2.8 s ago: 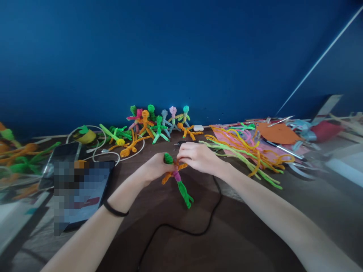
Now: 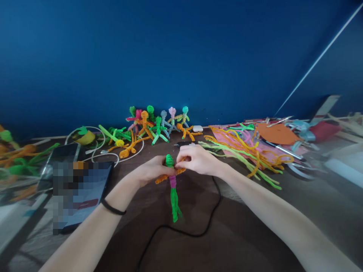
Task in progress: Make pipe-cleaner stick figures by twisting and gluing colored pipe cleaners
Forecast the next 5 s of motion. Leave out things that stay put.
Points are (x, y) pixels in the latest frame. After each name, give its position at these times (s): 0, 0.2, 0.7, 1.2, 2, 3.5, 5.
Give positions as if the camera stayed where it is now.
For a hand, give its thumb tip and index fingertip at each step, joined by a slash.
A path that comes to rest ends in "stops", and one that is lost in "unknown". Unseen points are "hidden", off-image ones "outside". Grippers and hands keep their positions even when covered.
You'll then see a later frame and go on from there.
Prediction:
green, orange and pink pipe-cleaner figure: (173, 181) (172, 179) (168, 160) (167, 165) (166, 183) (164, 172) (167, 165)
left hand: (177, 173)/(175, 172) (174, 172)/(173, 172) (167, 153)/(167, 151) (167, 157)/(167, 155) (174, 176)/(175, 171) (170, 162)/(171, 159) (171, 156)/(170, 155)
right hand: (176, 166)/(179, 167) (175, 165)/(177, 168) (175, 154)/(171, 154) (174, 156)/(172, 158) (176, 163)/(173, 167) (175, 159)/(175, 157) (179, 156)/(176, 148)

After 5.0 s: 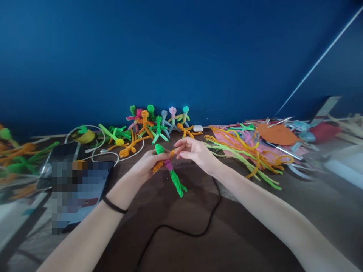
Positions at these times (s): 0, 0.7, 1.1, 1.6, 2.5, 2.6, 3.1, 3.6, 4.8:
green, orange and pink pipe-cleaner figure: (168, 165) (167, 171) (167, 176) (166, 175) (167, 171) (166, 170) (166, 171) (169, 158) (177, 162)
left hand: (172, 156)/(171, 155) (173, 161)/(172, 158) (176, 167)/(174, 165) (173, 165)/(171, 167) (174, 161)/(174, 161) (175, 161)/(173, 160) (174, 161)/(173, 160) (171, 157)/(170, 156) (180, 161)/(181, 162)
right hand: (180, 155)/(177, 147) (177, 155)/(179, 154) (177, 159)/(177, 157) (176, 159)/(177, 159) (177, 159)/(176, 156) (177, 160)/(176, 158) (177, 160)/(178, 163) (181, 155)/(181, 159) (183, 159)/(178, 156)

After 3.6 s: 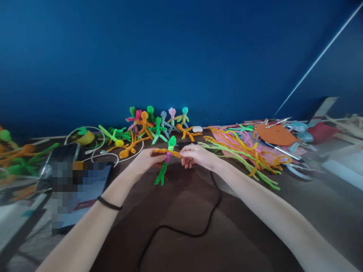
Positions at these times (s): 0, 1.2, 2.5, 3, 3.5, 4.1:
green, orange and pink pipe-cleaner figure: (168, 158) (177, 162) (185, 151) (180, 148) stops
left hand: (170, 157)/(170, 156) (179, 161)/(180, 162) (183, 159)/(181, 157) (181, 158)/(179, 161) (181, 156)/(178, 160) (185, 155)/(182, 163)
right hand: (180, 155)/(181, 159) (183, 160)/(177, 156) (182, 162)/(182, 161) (182, 162)/(183, 156) (186, 161)/(182, 156) (187, 159)/(180, 155)

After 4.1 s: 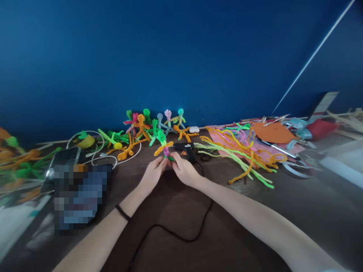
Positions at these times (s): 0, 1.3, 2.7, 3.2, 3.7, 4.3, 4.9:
green, orange and pink pipe-cleaner figure: (166, 151) (161, 150) (176, 150) (169, 154) (158, 155) (152, 155) (157, 156)
pale green pipe cleaner: (214, 156) (214, 156) (214, 156) (214, 156) (214, 156) (205, 155) (194, 145)
left hand: (169, 159)/(168, 166) (158, 156)/(157, 163) (171, 167)/(174, 168) (169, 164)/(170, 158) (162, 157)/(165, 156) (157, 160)/(159, 154) (161, 162)/(161, 158)
right hand: (173, 163)/(167, 159) (168, 167)/(160, 153) unknown

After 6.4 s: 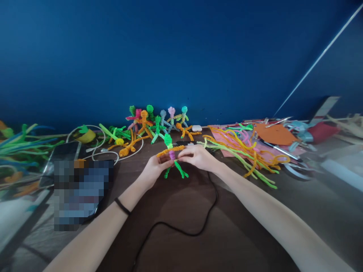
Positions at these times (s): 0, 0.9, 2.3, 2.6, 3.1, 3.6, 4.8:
green, orange and pink pipe-cleaner figure: (172, 155) (166, 146) (176, 151) (175, 150) (161, 145) (169, 153) (169, 149)
pale green pipe cleaner: (197, 151) (189, 155) (198, 160) (196, 162) (191, 163) (188, 173) (188, 160)
left hand: (176, 160)/(176, 153) (171, 153)/(169, 147) (180, 159)/(181, 157) (179, 155)/(179, 155) (168, 150)/(166, 148) (169, 155)/(170, 154) (172, 155)/(173, 154)
right hand: (179, 159)/(177, 161) (177, 162)/(167, 149) (180, 162)/(172, 155) (173, 164)/(169, 163) (169, 165)/(167, 155) (167, 169)/(161, 165) (178, 153)/(175, 156)

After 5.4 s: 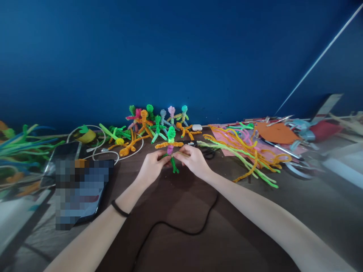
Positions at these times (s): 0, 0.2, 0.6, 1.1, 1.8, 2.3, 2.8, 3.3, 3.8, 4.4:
pale green pipe cleaner: (186, 156) (186, 156) (186, 159) (186, 158) (196, 171) (195, 171) (189, 185) (183, 188) (193, 174) (195, 167)
left hand: (174, 156)/(173, 158) (175, 156)/(173, 156) (175, 158)/(172, 160) (175, 156)/(172, 157) (173, 157)/(174, 152) (173, 161)/(173, 156) (172, 152)/(168, 151) (171, 152)/(169, 149) (168, 157)/(168, 159) (176, 159)/(174, 156)
right hand: (174, 154)/(180, 158) (173, 156)/(177, 156) (175, 157)/(177, 158) (174, 155)/(175, 159) (174, 158)/(175, 160) (175, 158)/(176, 159) (170, 162)/(170, 168) (164, 173)/(168, 173) (172, 157)/(168, 165) (179, 151)/(178, 159)

